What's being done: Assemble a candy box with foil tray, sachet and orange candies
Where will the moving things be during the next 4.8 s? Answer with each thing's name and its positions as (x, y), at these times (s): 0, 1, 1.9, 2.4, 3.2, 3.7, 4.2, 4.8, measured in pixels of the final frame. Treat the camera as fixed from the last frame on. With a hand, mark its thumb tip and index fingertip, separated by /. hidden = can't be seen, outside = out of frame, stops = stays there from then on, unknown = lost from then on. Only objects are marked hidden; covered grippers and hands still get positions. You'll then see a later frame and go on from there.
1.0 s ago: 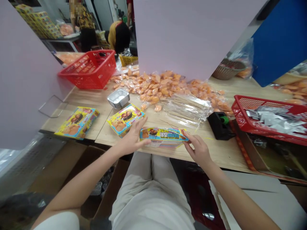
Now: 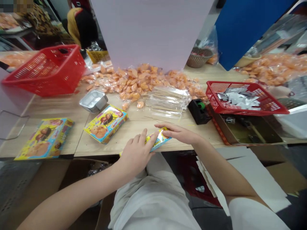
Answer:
yellow and blue candy box: (153, 141) (141, 141) (150, 128) (153, 130) (154, 130) (153, 133) stops
left hand: (151, 150)/(156, 132) (143, 147)/(149, 135) (143, 135)/(152, 125) (146, 135)/(154, 125) (148, 137)/(156, 126) (148, 138)/(157, 133) (151, 141)/(164, 135) (164, 136)/(160, 126)
right hand: (162, 133)/(154, 126) (151, 143)/(144, 129) (214, 121)/(215, 120) (211, 114)/(211, 115) (210, 122)/(206, 124) (167, 135)/(173, 120) (163, 134)/(169, 124) (164, 139)/(173, 127)

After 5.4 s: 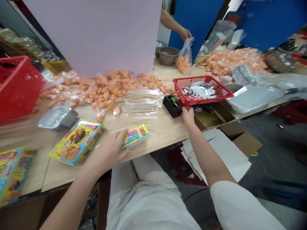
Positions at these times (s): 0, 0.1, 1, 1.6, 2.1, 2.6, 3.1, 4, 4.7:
yellow and blue candy box: (129, 138) (128, 138) (130, 138) (126, 142) (121, 141) (121, 141) (124, 140) outside outside
left hand: (129, 148)/(130, 129) (124, 144)/(126, 130) (127, 142)/(125, 128) (115, 152)/(119, 145) (111, 157)/(113, 152) (111, 159)/(116, 150) (117, 149)/(114, 147) outside (82, 164)/(62, 157)
right hand: (182, 108)/(183, 106) (180, 105)/(181, 105) (179, 115)/(180, 118) (136, 151)/(137, 137) (116, 152)/(123, 139) (114, 152)/(122, 138) (120, 153)/(125, 137) (141, 149)/(144, 140) (139, 152)/(135, 146)

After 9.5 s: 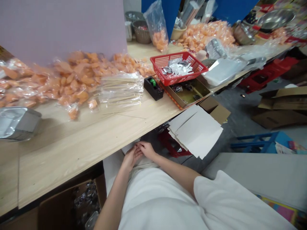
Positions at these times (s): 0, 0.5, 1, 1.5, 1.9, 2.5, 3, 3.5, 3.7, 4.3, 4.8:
thin wooden skewer: (133, 116) (133, 116) (133, 116) (133, 116) (133, 116) (133, 116) (128, 117) (130, 107) (126, 104) stops
left hand: (136, 146)/(139, 145) (136, 149)/(134, 146) (135, 149)/(135, 147) (141, 150)/(139, 145) (141, 150)/(141, 147) (132, 162)/(132, 161) (99, 148)/(99, 147) (97, 127)/(101, 126) (90, 119)/(87, 114) (75, 117)/(66, 113) (59, 119)/(61, 119)
right hand: (138, 144)/(133, 145) (136, 148)/(132, 145) (136, 150)/(133, 147) (146, 145)/(145, 145) (162, 145)/(161, 144) (136, 150)/(128, 150) (138, 120)/(136, 118) (128, 110)/(127, 111) (128, 107)/(127, 108) (125, 110)/(122, 111) (124, 109)/(121, 111)

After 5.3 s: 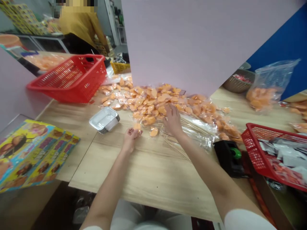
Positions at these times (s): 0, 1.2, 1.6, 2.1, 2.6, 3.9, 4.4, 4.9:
wrapped orange candy: (137, 127) (134, 132) (132, 125) (132, 126) (131, 130) (127, 162) stops
wrapped orange candy: (154, 132) (144, 139) (137, 131) (138, 149) stops
left hand: (138, 128)/(133, 130) (142, 134)/(137, 125) (133, 126)/(121, 120) (125, 124)/(124, 121) (136, 131)/(132, 123) (69, 191)/(73, 191) (74, 189)/(62, 184) unknown
right hand: (166, 119)/(164, 108) (151, 137)/(154, 136) (154, 133)/(157, 126) (144, 118)/(144, 108) (163, 116)/(164, 110) (150, 133)/(149, 133) (149, 118)/(150, 121) (152, 143)/(150, 144)

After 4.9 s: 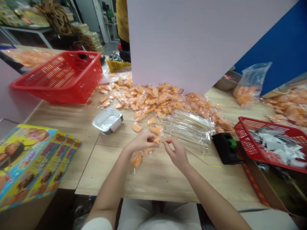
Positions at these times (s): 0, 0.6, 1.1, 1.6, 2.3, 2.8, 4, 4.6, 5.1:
wrapped orange candy: (137, 127) (128, 124) (129, 123) (125, 122) (129, 122) (128, 122) (128, 122) (129, 122) (124, 121)
bunch of wrapped orange candies: hidden (148, 102) (148, 102) (147, 98) (150, 124) (152, 125) (150, 130) stops
wrapped orange candy: hidden hidden hidden hidden hidden hidden (162, 119) (165, 118) (140, 119)
right hand: (163, 140)/(161, 142) (158, 133)/(154, 128) (145, 111)/(137, 105) (152, 97)/(149, 87) (156, 126)/(162, 118) (159, 128)/(164, 118) (166, 118)/(167, 116) (169, 117)/(169, 117) (142, 117)/(145, 112)

